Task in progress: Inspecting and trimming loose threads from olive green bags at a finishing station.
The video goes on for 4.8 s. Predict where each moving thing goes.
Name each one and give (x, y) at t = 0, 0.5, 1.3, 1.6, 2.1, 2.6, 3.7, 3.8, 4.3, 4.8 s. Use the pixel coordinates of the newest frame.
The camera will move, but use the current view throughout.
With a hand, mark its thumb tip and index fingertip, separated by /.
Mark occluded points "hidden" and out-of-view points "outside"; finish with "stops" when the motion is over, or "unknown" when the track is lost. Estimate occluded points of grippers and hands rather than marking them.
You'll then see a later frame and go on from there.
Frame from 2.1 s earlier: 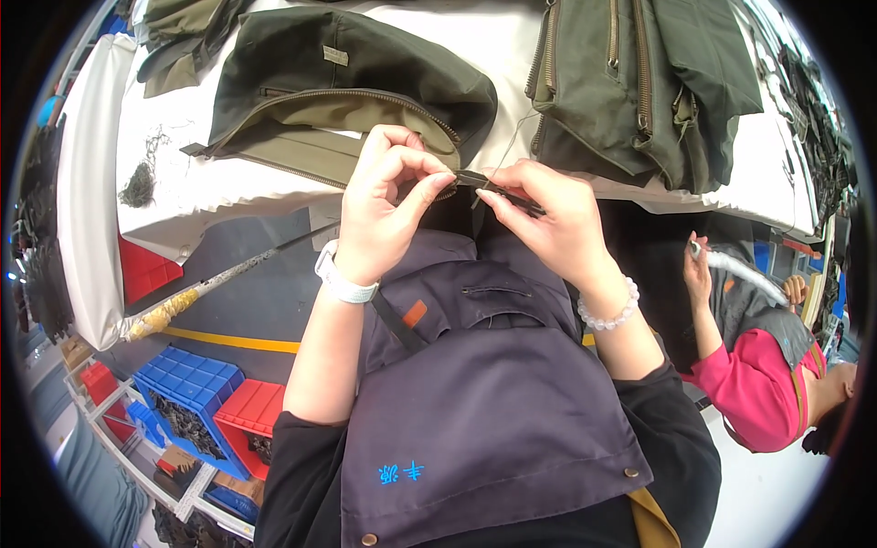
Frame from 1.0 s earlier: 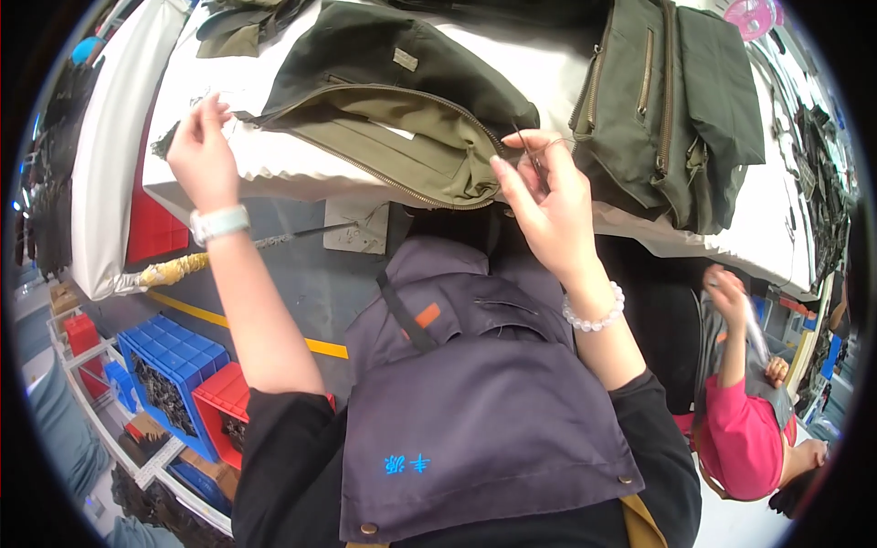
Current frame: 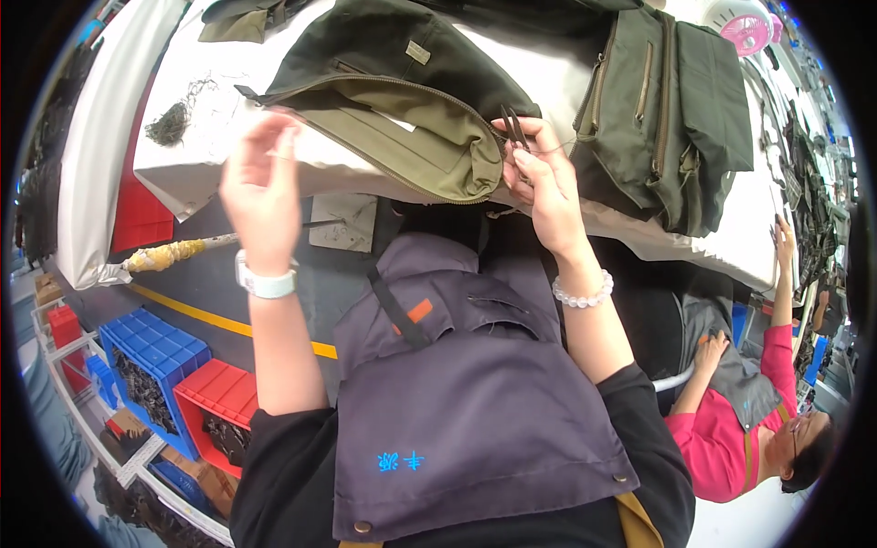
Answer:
olive green zippered bag: (397, 99) (402, 99) (444, 106) (434, 103) (431, 114) (434, 117) (437, 122) (437, 122) (441, 116) (425, 112)
red and black thread snips: (517, 133) (517, 157) (667, 179) (390, 127) (388, 72) (425, 158) (442, 162) (431, 168) (425, 167) (491, 89)
left hand: (286, 134)/(287, 117) (403, 156)/(400, 140) (310, 135)/(285, 123) (304, 128)/(274, 113) (347, 175)/(332, 156) (393, 173)/(397, 186) (398, 190)/(385, 195) (391, 172)/(379, 166) (392, 161)/(387, 164) (356, 158)/(411, 165)
right hand: (509, 156)/(501, 129) (494, 167)/(507, 128) (625, 173)/(647, 126) (389, 146)/(382, 87) (389, 83)/(376, 79) (422, 170)/(423, 148) (427, 164)/(440, 149) (421, 172)/(433, 159) (415, 174)/(428, 162) (481, 115)/(487, 78)

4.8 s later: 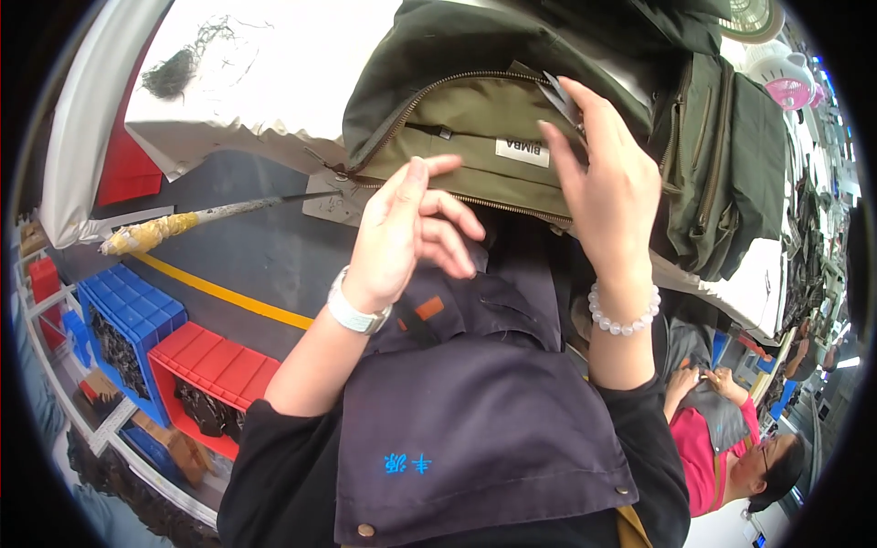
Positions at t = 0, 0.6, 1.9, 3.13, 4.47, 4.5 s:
olive green zippered bag: (486, 110) (458, 132) (460, 333) (509, 257) (484, 207) (478, 209)
red and black thread snips: (566, 104) (530, 282) (569, 279) (648, 140) (579, 294) (604, 285)
left hand: (401, 148)/(453, 162) (314, 167)/(352, 127) (404, 273)/(426, 254) (564, 143)/(575, 127) (367, 226)/(372, 211) (379, 238)/(383, 227)
right hand: (548, 129)/(565, 92) (532, 270)/(550, 236) (522, 281)/(532, 282) (655, 167)/(632, 145) (525, 270)/(556, 294) (543, 260)/(577, 288)

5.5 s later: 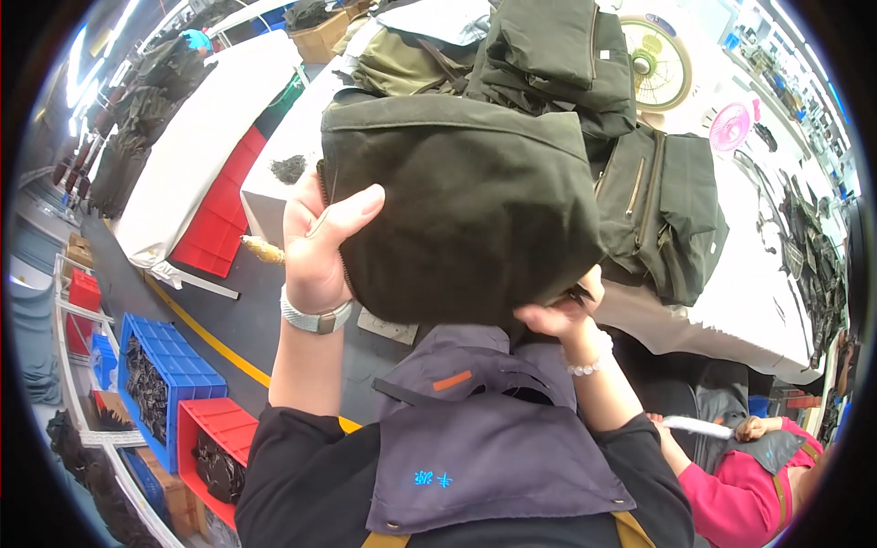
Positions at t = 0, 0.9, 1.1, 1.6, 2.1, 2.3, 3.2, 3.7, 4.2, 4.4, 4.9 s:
olive green zippered bag: (459, 205) (462, 252) (485, 225) (503, 214) (520, 266) (505, 268) (518, 224) (612, 31) (582, 40) (595, 45) (586, 47)
red and black thread snips: (578, 293) (567, 281) (612, 244) hidden hidden hidden (591, 275) (680, 23) (575, 48) (584, 57) (619, 131)
left hand: (362, 201)/(360, 131) (357, 212)/(349, 184) (361, 275)/(406, 232) (446, 254)/(461, 225) (475, 254)/(486, 229) (470, 238)/(487, 224) (468, 207)/(473, 191) (433, 167)/(435, 157) (433, 177)/(435, 165) (437, 177)/(439, 166) (329, 136)/(334, 136)
right hand: (519, 298)/(535, 265) (537, 264)/(560, 280) (564, 224)/(581, 252) (592, 220)/(571, 201) (529, 261)/(513, 249) (536, 260)/(519, 250) (563, 259)/(564, 222) (648, 19)/(643, 21) (573, 52)/(582, 39) (579, 56)/(585, 43) (631, 115)/(628, 86)

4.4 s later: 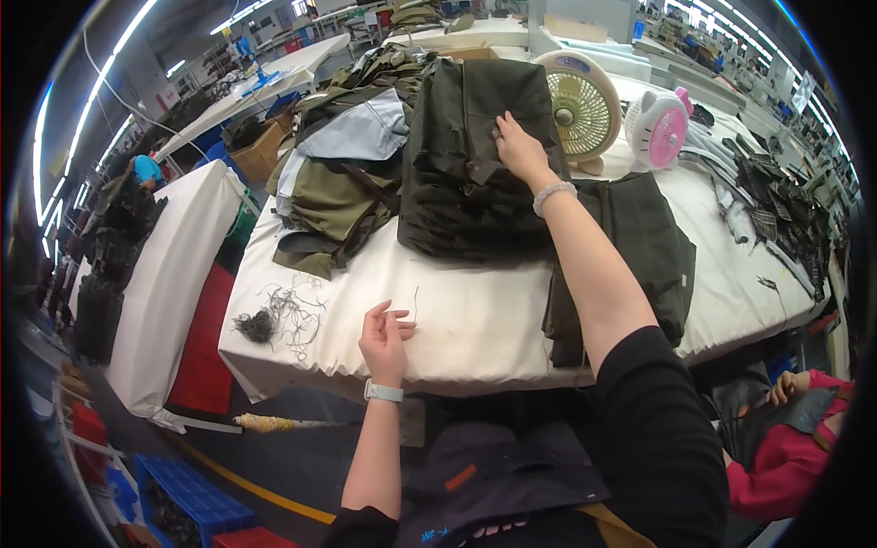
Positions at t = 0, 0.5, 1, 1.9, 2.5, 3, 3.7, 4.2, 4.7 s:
red and black thread snips: (497, 134) (552, 209) (616, 327) hidden hidden (685, 290) (769, 328) (700, 363) (567, 369)
olive green zippered bag: (652, 247) (652, 247) (652, 247) (652, 247) (652, 247) (642, 258) (645, 273) (463, 359) (326, 335)
clump of dark thread scraps: (259, 325) (259, 325) (259, 325) (252, 329) (240, 330) (266, 335) stops
left hand: (390, 316)/(389, 303) (279, 295)/(284, 292) (294, 298)/(294, 296) (333, 297)/(309, 279) (293, 300)/(270, 308) (436, 426)/(437, 406) (481, 456)/(484, 450) (413, 418)/(432, 384) (248, 393)/(265, 346)
right hand: (492, 136)/(495, 118) (556, 216)/(545, 183) (612, 334)/(613, 308) (621, 337)/(611, 320) (584, 356)/(574, 336) (665, 283)/(682, 258) (730, 318)/(746, 254) (664, 393)/(658, 343) (570, 371)/(559, 360)

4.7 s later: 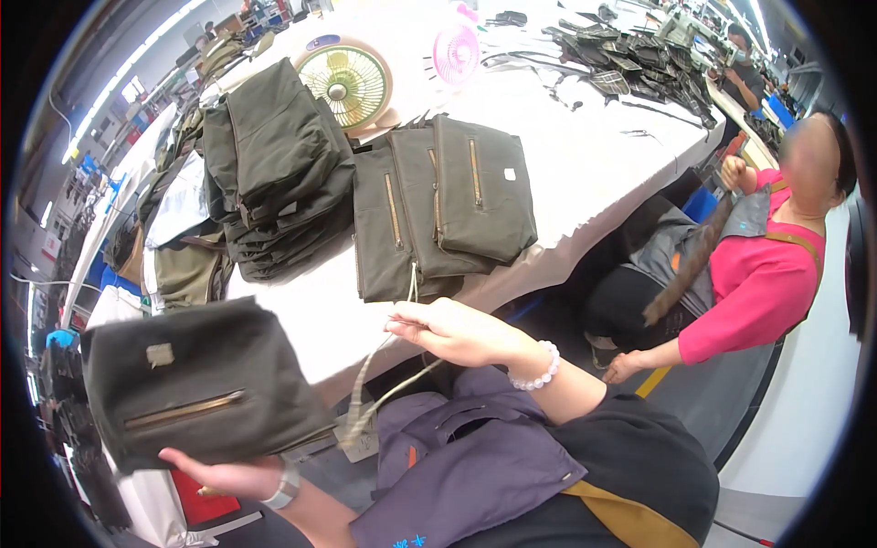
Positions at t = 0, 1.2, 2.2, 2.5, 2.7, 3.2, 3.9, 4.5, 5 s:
red and black thread snips: (400, 322) (370, 409) (384, 430) (388, 435) (391, 439) (377, 418) (396, 422) (383, 417) (358, 401)
olive green zippered bag: (203, 386) (333, 357) (331, 360) (332, 361) (340, 358) (334, 363) (352, 356) (347, 351) (339, 341)
left hand: (160, 453)/(168, 416) (355, 402)/(335, 366) (355, 412)/(306, 374) (367, 402)/(351, 385) (359, 391)/(345, 389) (360, 408)/(354, 402) (385, 404)/(381, 405) (380, 397)/(365, 400) (374, 386)/(363, 392)
right hand: (399, 323)/(391, 316) (370, 420)/(335, 370) (402, 405)/(357, 353) (400, 426)/(354, 386) (401, 434)/(354, 386) (400, 408)/(354, 376) (398, 407)/(363, 383) (393, 405)/(358, 381) (373, 392)/(352, 354)

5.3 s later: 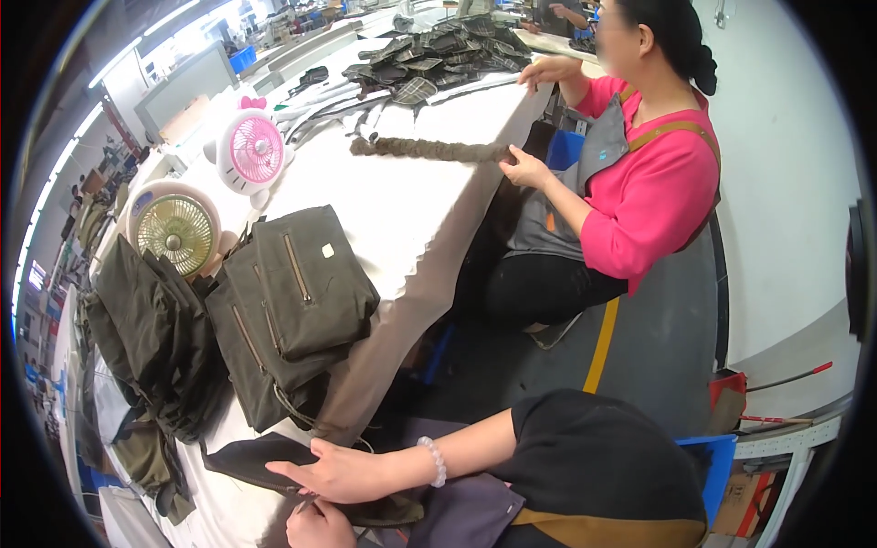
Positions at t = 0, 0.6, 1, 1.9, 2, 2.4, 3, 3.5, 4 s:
red and black thread snips: (306, 501) (322, 537) (311, 515) (345, 506) (348, 510) (353, 518) (248, 427) (256, 453) (261, 468)
olive green zippered bag: (271, 469) (278, 484) (267, 506) outside outside outside (221, 481) (257, 457) (243, 431)
left hand: (318, 490)/(313, 491) (271, 510)/(257, 508) (236, 535)/(232, 542) outside/(274, 541) outside/(268, 538) outside/(229, 537) (319, 533)/(315, 524) (292, 514)/(312, 524) (251, 481)/(245, 476)
right hand: (315, 487)/(272, 462) (326, 531)/(287, 528) (316, 517)/(272, 508) (331, 547)/(294, 514) (346, 544)/(296, 502) (326, 521)/(290, 495) (217, 447)/(198, 407) (275, 488)/(252, 483) (265, 476)/(261, 473)

